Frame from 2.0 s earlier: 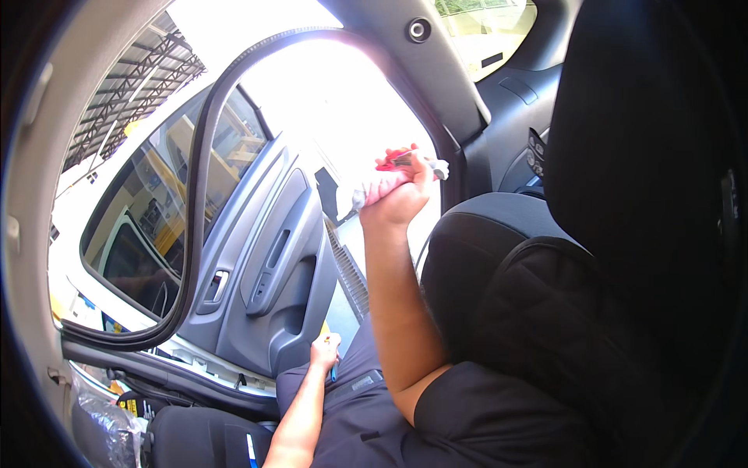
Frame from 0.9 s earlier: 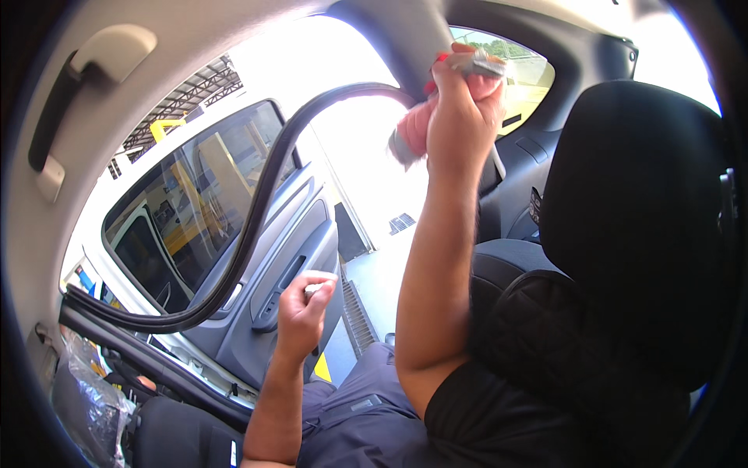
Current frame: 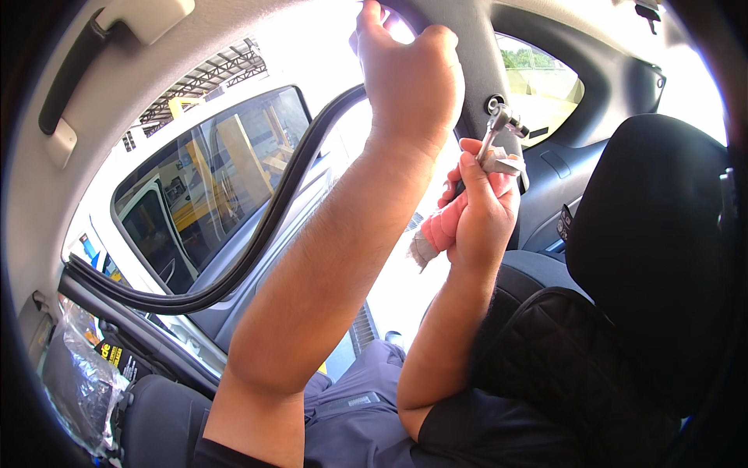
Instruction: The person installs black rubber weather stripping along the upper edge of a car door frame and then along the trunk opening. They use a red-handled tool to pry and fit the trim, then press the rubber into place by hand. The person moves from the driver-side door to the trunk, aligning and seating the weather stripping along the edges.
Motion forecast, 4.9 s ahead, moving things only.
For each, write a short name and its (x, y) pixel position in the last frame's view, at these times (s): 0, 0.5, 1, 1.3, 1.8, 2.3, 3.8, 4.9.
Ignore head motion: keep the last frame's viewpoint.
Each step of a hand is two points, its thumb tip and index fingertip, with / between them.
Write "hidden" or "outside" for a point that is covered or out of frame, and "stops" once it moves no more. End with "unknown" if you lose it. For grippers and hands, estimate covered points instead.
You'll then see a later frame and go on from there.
red cloth-wrapped pry tool: (453, 214) (451, 207) (464, 205) (464, 204) (486, 181) (470, 187) (289, 338) outside
small metal socket wrench: (493, 129) (494, 133) (521, 134) (521, 130) (520, 90) (525, 125) hidden hidden
left hand: (441, 29)/(395, 6) (413, 18)/(401, 20) (438, 9)/(395, 17) (443, 7)/(388, 13) (444, 16)/(393, 16) (455, 101)/(433, 44) (267, 320)/(273, 315) (339, 343)/(342, 346)
right hand: (465, 157)/(466, 145) (465, 159)/(468, 147) (485, 151)/(489, 144) (488, 144)/(492, 137) (496, 117)/(496, 113) (487, 137)/(497, 129) (285, 341)/(281, 333) outside

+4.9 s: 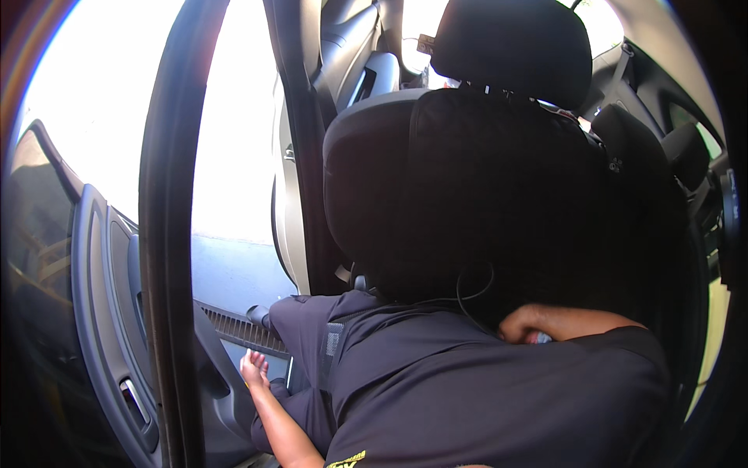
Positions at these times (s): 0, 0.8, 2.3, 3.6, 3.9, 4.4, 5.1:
black rubber weather strip: (167, 211) (167, 211) (167, 211) (167, 211) (167, 211) (167, 211) (196, 143)
left hand: (247, 349)/(251, 349) (267, 355)/(266, 358) outside outside outside (262, 54)/(237, 37) (229, 103)/(219, 104)
right hand: (507, 350)/(506, 349) (508, 301)/(499, 301) outside outside (264, 3)/outside (289, 64)/(305, 44) (375, 31)/(383, 28)

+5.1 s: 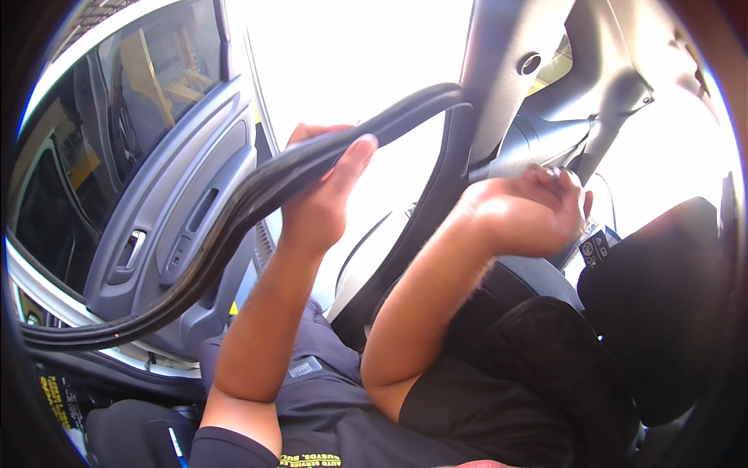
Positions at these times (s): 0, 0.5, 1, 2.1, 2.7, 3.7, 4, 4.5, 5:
black rubber weather strip: (275, 181) (286, 235) (185, 376) stops
left hand: (359, 146)/(352, 137) (288, 237)/(300, 219) (439, 226)/(437, 208) (506, 78)/(482, 59) outside outside outside outside outside
right hand: (567, 179)/(578, 179) (593, 210)/(589, 204) (602, 216)/(598, 209) (501, 14)/outside (493, 6)/outside outside outside outside outside

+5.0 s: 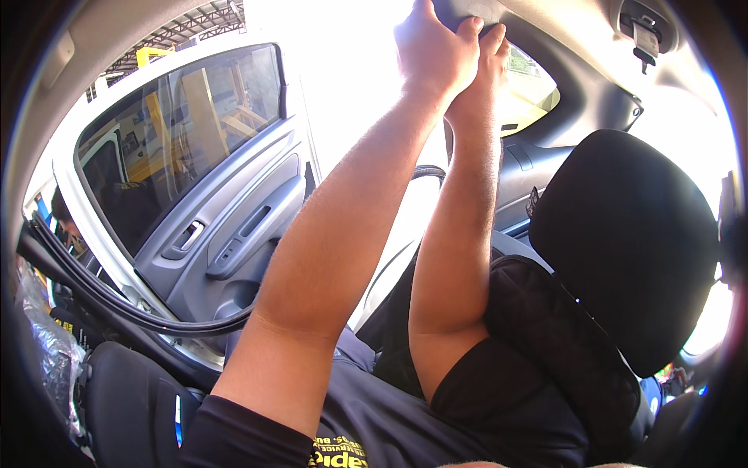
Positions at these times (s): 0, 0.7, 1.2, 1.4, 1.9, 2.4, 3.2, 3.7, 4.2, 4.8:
left hand: (473, 17)/(432, 5) (497, 37)/(470, 24) (491, 43)/(467, 33) (486, 37)/(463, 28) (440, 72)/(421, 64) (422, 103)/(431, 62) (424, 123)/(454, 71) (433, 112)/(450, 64) (444, 125)/(461, 64) (429, 58)/(427, 27)

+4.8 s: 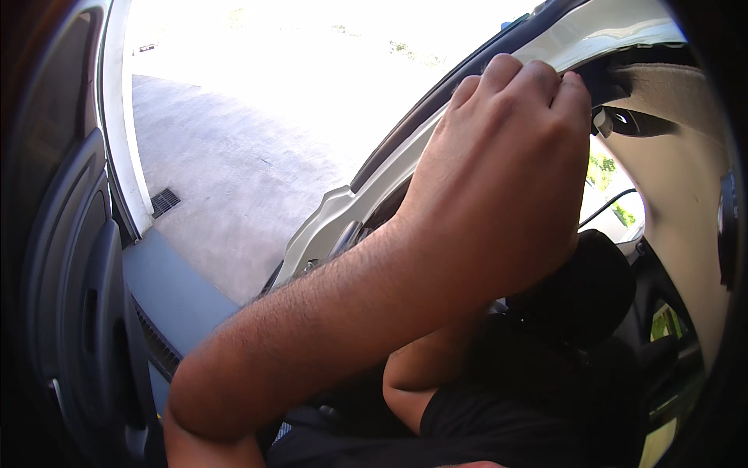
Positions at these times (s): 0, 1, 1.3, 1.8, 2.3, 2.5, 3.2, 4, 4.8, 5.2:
left hand: (556, 166)/(561, 110) (579, 104)/(566, 99) (578, 100)/(560, 93) (590, 102)/(584, 81) (563, 96)/(566, 56) (569, 100)/(564, 65) (434, 143)/(417, 137) (450, 148)/(451, 109) (397, 235)/(422, 195) (365, 212)/(391, 178)
right hand: (448, 116)/(519, 100) (514, 129)/(567, 109) (501, 131)/(560, 104) (506, 132)/(563, 108) (496, 142)/(557, 109) (499, 147)/(555, 109) (501, 151)/(541, 106) (512, 155)/(553, 128) (506, 147)/(531, 129) (471, 163)/(497, 126)

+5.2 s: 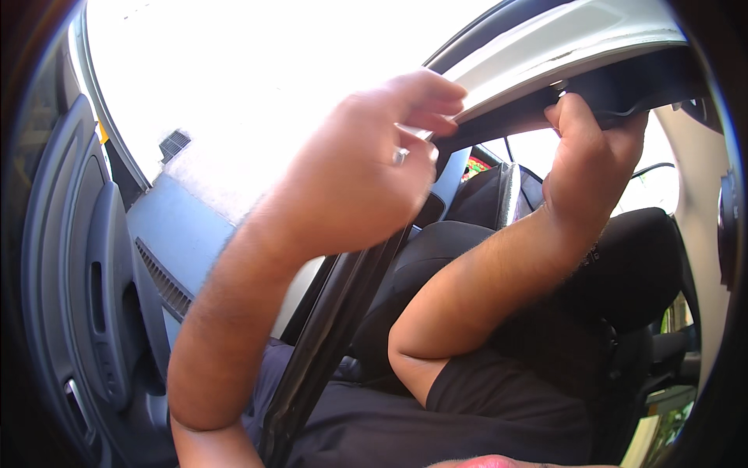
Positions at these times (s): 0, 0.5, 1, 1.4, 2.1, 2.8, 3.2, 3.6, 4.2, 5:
left hand: (418, 142)/(457, 97) (472, 185)/(503, 170) (545, 104)/(559, 94) (581, 61)/(568, 30) (628, 62)/(597, 35) unknown
right hand: (566, 96)/(594, 58) (554, 90)/(627, 54) (602, 93)/(624, 59) (578, 65)/(620, 56) (581, 49)/(631, 59) (626, 70)/(620, 48) (642, 31)/(645, 26) unknown

